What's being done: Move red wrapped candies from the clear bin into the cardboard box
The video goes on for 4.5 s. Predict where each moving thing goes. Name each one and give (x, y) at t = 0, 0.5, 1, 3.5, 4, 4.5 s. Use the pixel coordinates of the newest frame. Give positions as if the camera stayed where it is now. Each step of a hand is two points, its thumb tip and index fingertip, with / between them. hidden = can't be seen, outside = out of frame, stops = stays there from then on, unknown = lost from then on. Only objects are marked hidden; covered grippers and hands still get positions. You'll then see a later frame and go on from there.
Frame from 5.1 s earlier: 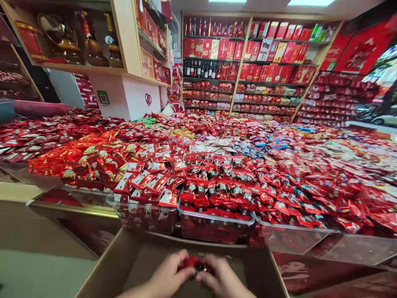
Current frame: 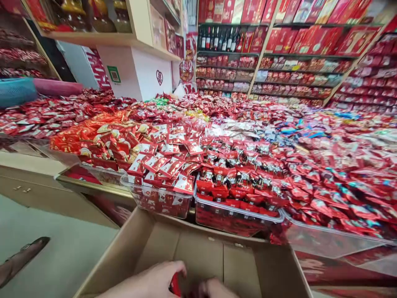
red and black wrapped candy: (176, 285) (190, 259) (206, 267) (207, 130) hidden hidden
red and black wrapped candy: (218, 288) (216, 254) (229, 250) hidden hidden (259, 182)
left hand: outside/(185, 282) (208, 253)/(200, 268) (208, 239)/(219, 241) (212, 140)/(209, 135) (224, 125)/(212, 120) (259, 179)/(264, 182)

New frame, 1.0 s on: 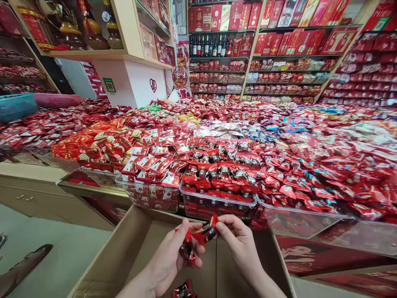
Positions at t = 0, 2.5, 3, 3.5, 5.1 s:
red and black wrapped candy: (187, 247) (192, 132) hidden hidden hidden
red and black wrapped candy: (207, 232) hidden hidden (222, 171) (239, 128)
left hand: (190, 224)/(201, 227) (196, 141)/(194, 137) (204, 126)/(194, 123) (222, 168)/(226, 171) (241, 125)/(247, 122)

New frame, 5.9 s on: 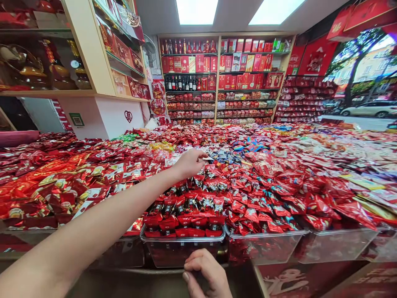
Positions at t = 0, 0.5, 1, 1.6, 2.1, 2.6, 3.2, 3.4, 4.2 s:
left hand: (204, 164)/(208, 162) (212, 168)/(223, 166) (209, 165)/(215, 164) (183, 293)/outside outside outside (158, 297)/(167, 282) outside/(164, 294) outside/(162, 283)
right hand: (189, 275)/(186, 272) (188, 276)/(184, 275) (188, 274)/(184, 273) (187, 283)/(182, 284) outside outside outside/(175, 297) outside outside

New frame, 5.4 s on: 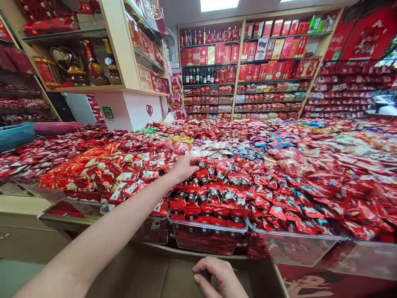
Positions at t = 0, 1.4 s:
left hand: (199, 169)/(201, 161) outside
right hand: (199, 280)/(195, 279) outside

